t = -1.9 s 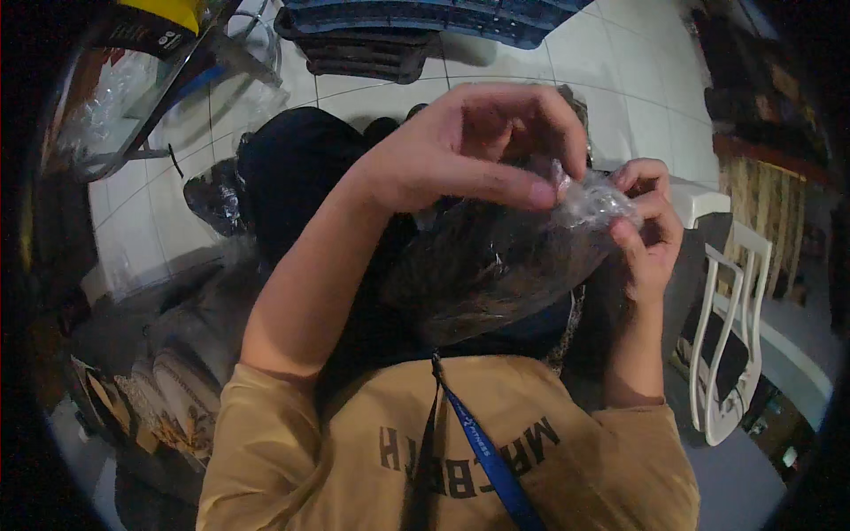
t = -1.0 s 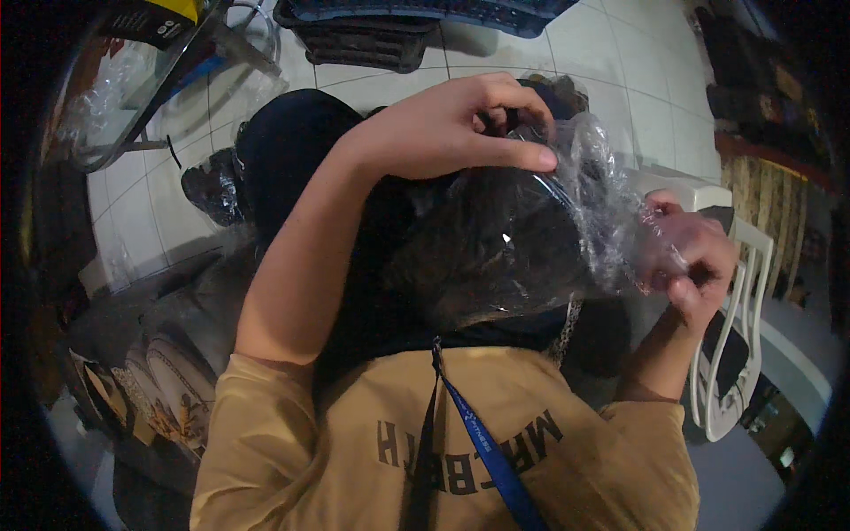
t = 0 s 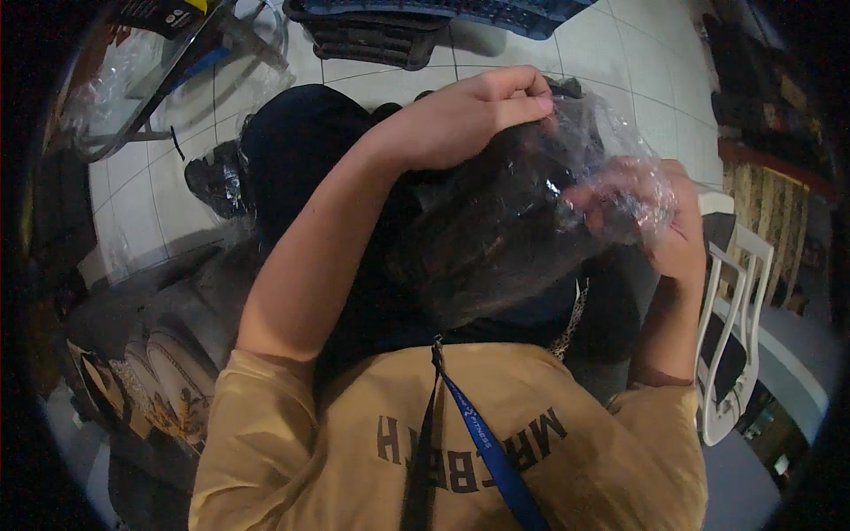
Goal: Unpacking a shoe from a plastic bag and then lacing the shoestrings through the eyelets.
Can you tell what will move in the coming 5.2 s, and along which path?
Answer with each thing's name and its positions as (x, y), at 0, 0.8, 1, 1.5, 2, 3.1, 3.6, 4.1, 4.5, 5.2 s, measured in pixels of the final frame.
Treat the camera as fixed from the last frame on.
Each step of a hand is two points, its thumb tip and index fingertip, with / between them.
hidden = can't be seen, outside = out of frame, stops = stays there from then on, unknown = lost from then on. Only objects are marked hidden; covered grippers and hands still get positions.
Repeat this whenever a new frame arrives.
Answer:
clear plastic bag: (538, 210) (511, 206) (519, 203) (511, 208) (494, 209) (596, 253) (598, 372) (590, 338) stops
black boat shoe: (498, 219) (493, 212) (497, 210) (495, 212) (484, 212) (655, 256) (670, 189) (604, 176) stops
dark shoelace: hidden hidden hidden hidden hidden hidden (663, 194) (583, 159) (610, 145) (604, 149)
left hand: (546, 106)/(546, 117) (521, 127)/(551, 73) (524, 126)/(548, 77) (523, 128)/(539, 71) (545, 133)/(534, 69) (452, 228)/(489, 183) (517, 357)/(545, 344) (555, 150)/(591, 120) (569, 156)/(577, 110) (572, 146)/(579, 129)
right hand: (603, 220)/(586, 191) (578, 198)/(554, 106) (597, 169)/(591, 81) (568, 195)/(535, 107) (556, 183)/(524, 94) (760, 281)/(766, 246) (732, 207)/(728, 182) (649, 214)/(645, 198) (575, 245)/(606, 195) (612, 187)/(623, 190)

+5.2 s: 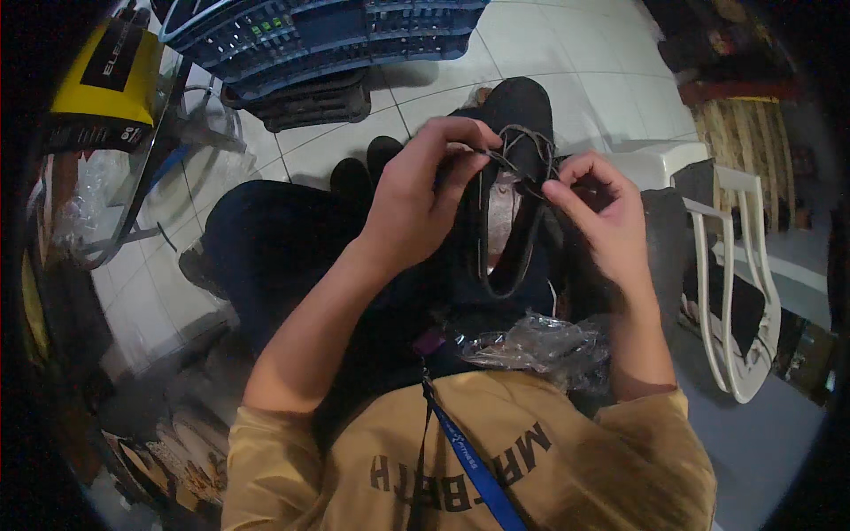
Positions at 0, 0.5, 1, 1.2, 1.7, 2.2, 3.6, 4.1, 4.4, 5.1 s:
black boat shoe: (514, 186) (515, 195) (515, 195) (515, 195) (515, 195) (515, 195) (515, 195) (520, 198) (496, 193) (495, 196)
dark shoelace: (522, 153) (524, 165) (525, 170) (532, 169) (533, 170) (535, 167) (531, 163) (530, 162) (499, 158) (502, 166)
left hand: (484, 163)/(485, 144) (493, 193)/(486, 168) (485, 172)/(485, 162) (484, 161)/(488, 162) (502, 184)/(483, 170) (504, 207)/(502, 178) (486, 185)/(508, 148) (493, 215)/(487, 169) (499, 198)/(502, 116) (478, 159)/(476, 143)
right hand: (546, 187)/(560, 185) (577, 185)/(578, 143) (567, 215)/(578, 190) (605, 197)/(588, 189) (598, 210)/(577, 194) (610, 233)/(581, 173) (549, 200)/(559, 185) (555, 201)/(559, 198) (542, 185)/(545, 186) (536, 197)/(551, 177)

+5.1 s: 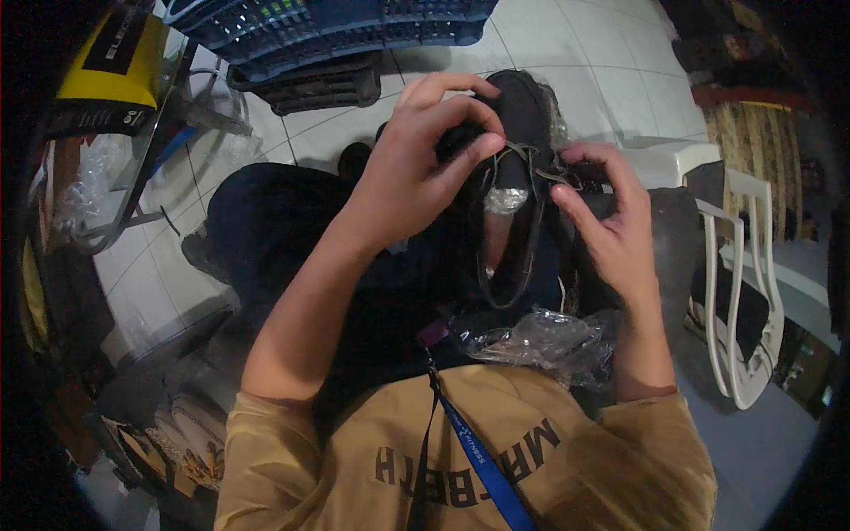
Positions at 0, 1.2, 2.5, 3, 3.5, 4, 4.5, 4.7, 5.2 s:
dark shoelace: (519, 155) (517, 156) (517, 164) (524, 162) (516, 163) (529, 161) (531, 159) (527, 159) (504, 210)
left hand: (495, 146)/(493, 130) (494, 158)/(490, 140) (506, 176)/(512, 153) (509, 173)/(511, 155) (506, 176)/(505, 137) (496, 194)/(487, 173) (488, 200)/(484, 180) (490, 201)/(483, 179) (505, 228)/(485, 198)
right hand: (552, 188)/(568, 169) (553, 181)/(560, 168) (544, 183)/(557, 167) (543, 171)/(546, 190) (558, 178)/(565, 170) (569, 177)/(576, 176) (567, 179)/(577, 163) (552, 185)/(572, 141) (518, 213)/(522, 144)

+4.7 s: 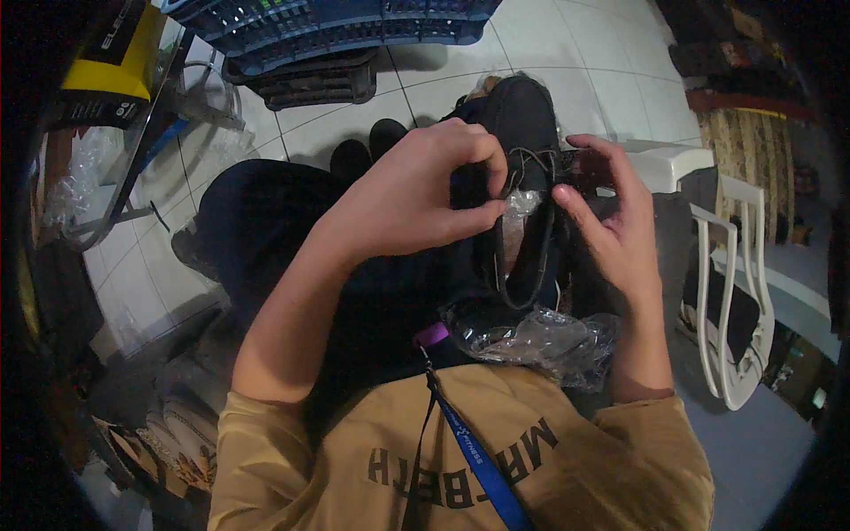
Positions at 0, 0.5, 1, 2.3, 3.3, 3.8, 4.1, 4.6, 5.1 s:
dark shoelace: (531, 163) (507, 213) (526, 213) (517, 166) (523, 167) (525, 158) stops
left hand: (492, 204)/(486, 181) (508, 231)/(489, 200) (463, 412)/(526, 393) (490, 181)/(496, 167) (491, 187)/(504, 171) (496, 165)/(494, 145) (513, 149)/(497, 148) (502, 174)/(502, 138) (504, 164)/(502, 150)
right hand: (554, 189)/(575, 146) (519, 216)/(528, 148) (543, 194)/(559, 121) (542, 191)/(555, 136) (536, 200)/(563, 134) (550, 189)/(556, 158) (558, 179)/(569, 157) (565, 185)/(575, 157) (570, 165)/(575, 157)

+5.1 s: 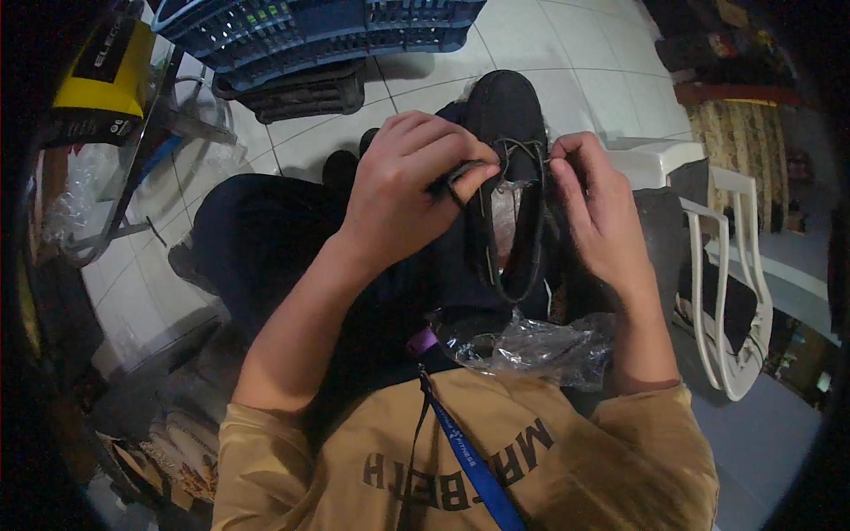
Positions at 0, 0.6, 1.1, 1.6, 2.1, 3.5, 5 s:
dark shoelace: (511, 157) (520, 159) (515, 157) (521, 157) (515, 157) (530, 146) (452, 124)
right hand: (555, 166)/(559, 158) (568, 191)/(557, 159) (562, 170)/(560, 157) (564, 177)/(567, 159) (538, 188)/(557, 129) (641, 105)/(618, 87) (336, 58)/(392, 57)

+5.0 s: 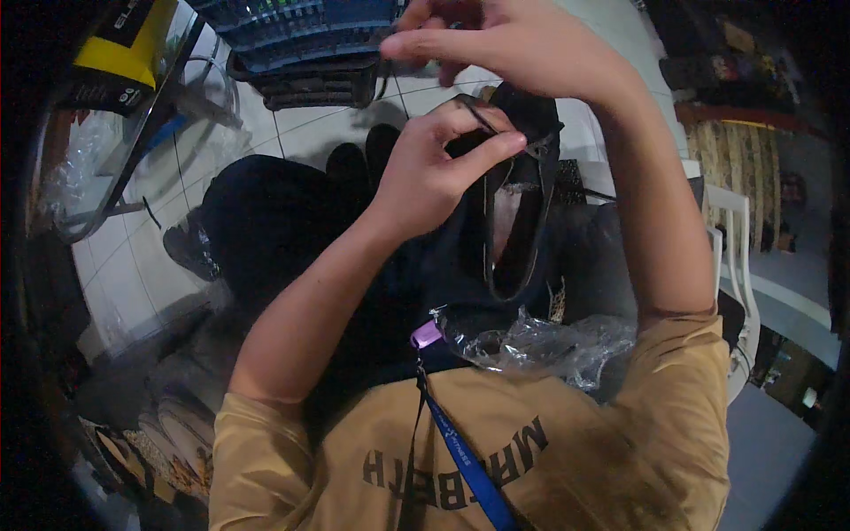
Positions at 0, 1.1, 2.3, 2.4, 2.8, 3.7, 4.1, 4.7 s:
dark shoelace: (485, 123) (512, 126) (546, 136) (547, 137) (549, 139) (547, 147) stops
left hand: (514, 146)/(508, 146) (512, 158)/(512, 146) (520, 164)/(532, 143) (522, 167)/(532, 142) (516, 183)/(534, 153) (525, 168)/(531, 140) (514, 161)/(506, 138) (519, 168)/(530, 145)
right hand: (389, 45)/(434, 53) (538, 148)/(539, 131) (565, 130)/(569, 123) (565, 132)/(569, 123) (565, 135)/(567, 125) (568, 136)/(571, 125) (569, 150)/(574, 138) (565, 168)/(572, 138)

